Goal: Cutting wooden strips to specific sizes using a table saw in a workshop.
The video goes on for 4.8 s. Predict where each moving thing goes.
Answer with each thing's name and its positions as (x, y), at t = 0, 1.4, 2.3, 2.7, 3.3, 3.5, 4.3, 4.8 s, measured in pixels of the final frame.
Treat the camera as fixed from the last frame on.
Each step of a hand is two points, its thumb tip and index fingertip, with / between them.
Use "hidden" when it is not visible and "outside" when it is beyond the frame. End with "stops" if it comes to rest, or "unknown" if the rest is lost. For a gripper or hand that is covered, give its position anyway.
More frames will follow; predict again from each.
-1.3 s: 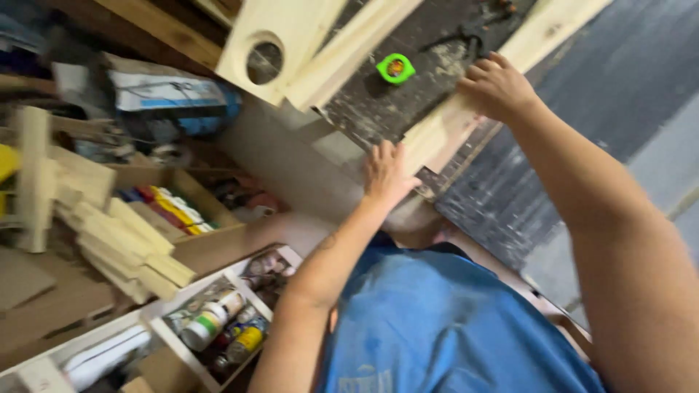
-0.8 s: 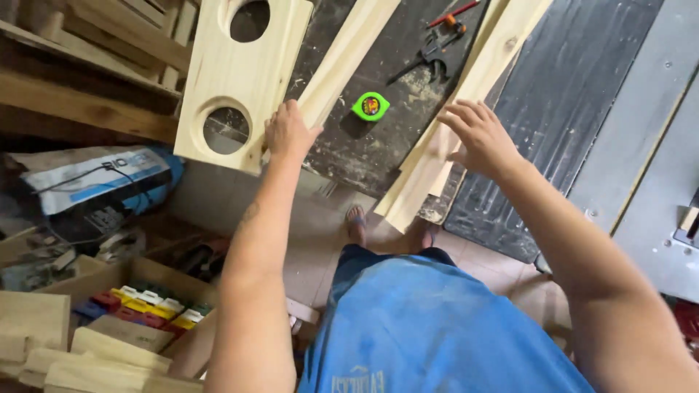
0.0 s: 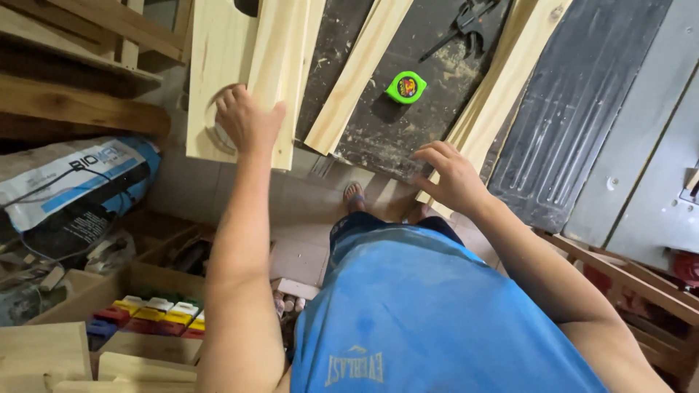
pale pine slats: (280, 52) (305, 165) stops
long pine strip: (358, 72) (575, 139) outside outside outside outside outside outside
small wooden offcut: hidden hidden outside outside outside (691, 187) (588, 164) (588, 164)
left hand: (282, 107)/(246, 91) (536, 213)/(517, 194) (623, 302)/(643, 273) outside/(692, 286) (661, 194)/(664, 182) (664, 188)/(663, 181) (689, 268)/outside (682, 272)/(697, 256)
right hand: (415, 182)/(414, 159) (574, 315)/(580, 308) outside outside outside outside outside outside

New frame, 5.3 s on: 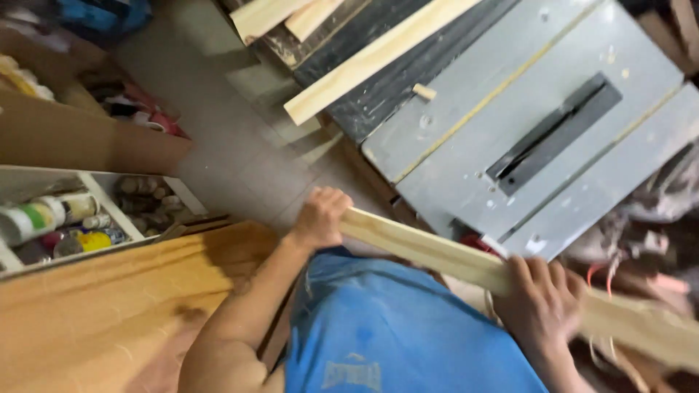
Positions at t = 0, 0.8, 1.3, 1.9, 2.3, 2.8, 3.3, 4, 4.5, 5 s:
long pine strip: (513, 279) (356, 43) (345, 72) (358, 61) (367, 62) (322, 10) outside (375, 62) (366, 61) (432, 118)
long pine strip: (382, 52) (382, 52) (382, 52) (382, 52) (359, 46) outside outside hidden hidden (365, 88)
left hand: (335, 223)/(341, 212) (301, 133)/(279, 111) (291, 143)/(281, 92) (278, 123)/(282, 117) (287, 121)/(294, 108) (246, 74)/(249, 72) (243, 70)/(242, 69) (285, 121)/(285, 112) (300, 122)/(294, 96) (299, 176)/(303, 144)
right hand: (514, 282)/(505, 260) (320, 112)/(325, 72) (325, 101)/(339, 68) (302, 101)/(339, 64) (350, 71)/(379, 73) outside outside (341, 66)/(372, 64) (325, 178)/(338, 173) (385, 216)/(396, 204)

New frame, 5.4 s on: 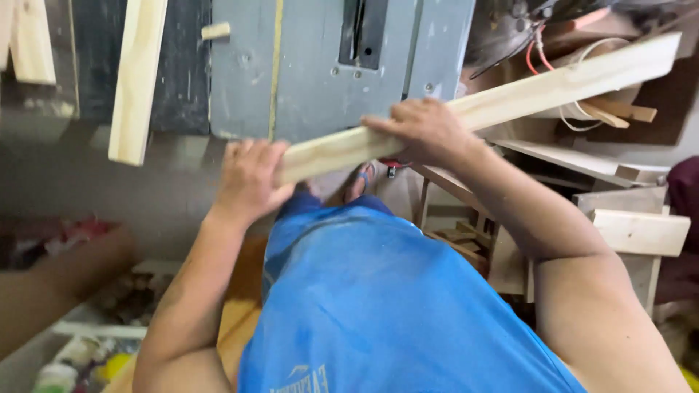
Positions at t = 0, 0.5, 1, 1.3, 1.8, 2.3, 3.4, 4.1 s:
long pine strip: (475, 112) (486, 100) (485, 106) (481, 106) (484, 115) (484, 112) (478, 103) (476, 105)
left hand: (288, 184)/(285, 144) (387, 168)/(382, 120) (391, 169)/(382, 121) (389, 170)/(377, 129) (401, 180)/(381, 149) (397, 144)/(373, 123) (391, 149)/(367, 121) (416, 141)/(392, 115)
right hand: (389, 151)/(363, 117) (428, 105)/(415, 82) (413, 133)/(405, 99) (384, 140)/(378, 121) (384, 142)/(388, 120) (541, 117)/(526, 127) (581, 85)/(572, 83) (582, 92)/(565, 95)

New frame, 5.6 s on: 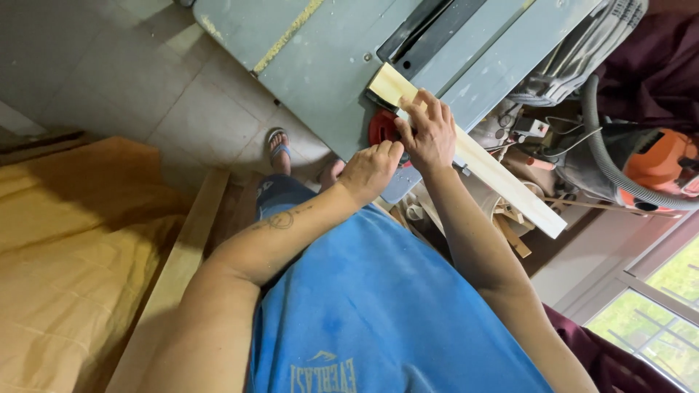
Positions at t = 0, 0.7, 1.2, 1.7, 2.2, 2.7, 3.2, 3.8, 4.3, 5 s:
long pine strip: (465, 148) (483, 139) (504, 132) (521, 125) (530, 118) (537, 112) (540, 104) (545, 97) (550, 91) (543, 117)
red miter gauge: (388, 133) (393, 123) (407, 108) (414, 102) (417, 97) (420, 95) (421, 92) (426, 87) (432, 81) (417, 94)
left hand: (388, 156)/(393, 157) (395, 148)/(400, 147) (409, 133)/(415, 133) (414, 126)/(421, 125) (417, 122)/(425, 121) (421, 121)/(429, 118) (426, 119)/(432, 115) (430, 115)/(437, 110) (434, 108)/(445, 102) (433, 126)/(429, 115)
right hand: (395, 120)/(402, 104) (401, 110)/(408, 94) (416, 96)/(423, 81) (422, 87)/(428, 74) (427, 83)/(432, 71) (431, 79)/(437, 67) (435, 75)/(441, 64) (440, 70)/(445, 58) (445, 62)/(451, 51) (433, 76)/(440, 67)

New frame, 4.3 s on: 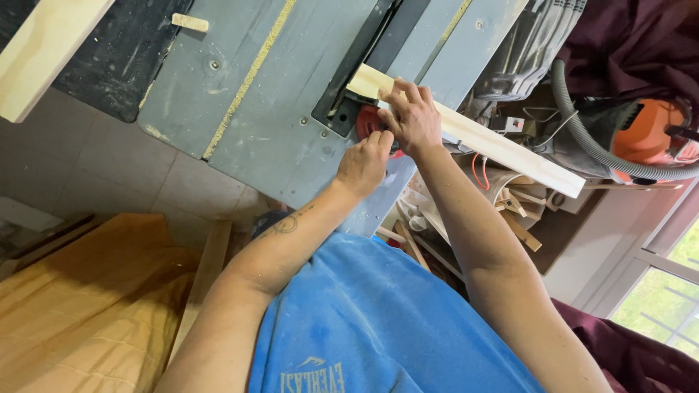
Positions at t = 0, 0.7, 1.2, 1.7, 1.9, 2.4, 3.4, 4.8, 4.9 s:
long pine strip: (465, 131) (457, 140) (418, 186) (487, 132) (277, 36) (206, 90) stops
long pine strip: (50, 52) (50, 52) (50, 52) (50, 52) (50, 52) (50, 52) (414, 209) (413, 214) (411, 214)
red miter gauge: (374, 124) (364, 137) (342, 207) (342, 207) (342, 207) (342, 207) (342, 207) (330, 203) (329, 203)
left hand: (378, 152)/(386, 146) (382, 167)/(376, 158) (365, 212)/(337, 177) (300, 205)/(288, 197) (233, 196)/(210, 185) (182, 107)/(104, 76) (250, 221)/(218, 206) (346, 233)/(337, 223) (347, 228)/(339, 222)
right hand: (376, 110)/(383, 97) (368, 125)/(375, 113) (405, 183)/(417, 181) (447, 200)/(464, 196) (386, 238)/(392, 225) (341, 260)/(342, 253) (316, 251)/(313, 224) (338, 206)/(346, 180) (338, 205)/(345, 180)

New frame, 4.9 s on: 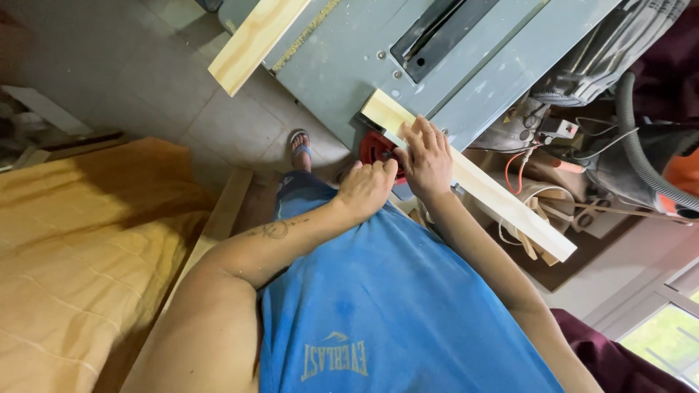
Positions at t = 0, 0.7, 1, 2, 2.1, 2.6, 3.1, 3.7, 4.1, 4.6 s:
long pine strip: (466, 174) (463, 170) (465, 170) (514, 134) (516, 132) (522, 130) (526, 128) (533, 123) (536, 121) (540, 117)
red miter gauge: (379, 152) (380, 152) (380, 152) (417, 113) (419, 112) (424, 106) (425, 103) (431, 98) (433, 95) (437, 93)
left hand: (393, 179)/(386, 171) (389, 174)/(385, 171) (388, 172)/(387, 170) (426, 132)/(429, 131) (427, 131)/(431, 130) (432, 127)/(437, 122) (434, 125)/(440, 118) (438, 122)/(444, 113) (440, 120)/(447, 110) (447, 115)/(452, 108)
right hand: (394, 150)/(405, 127) (394, 148)/(402, 124) (396, 147)/(403, 123) (439, 105)/(443, 82) (440, 104)/(444, 80) (443, 97)/(448, 76) (445, 95)/(451, 73) (451, 89)/(457, 67) (454, 86)/(459, 65) (459, 83)/(463, 63)

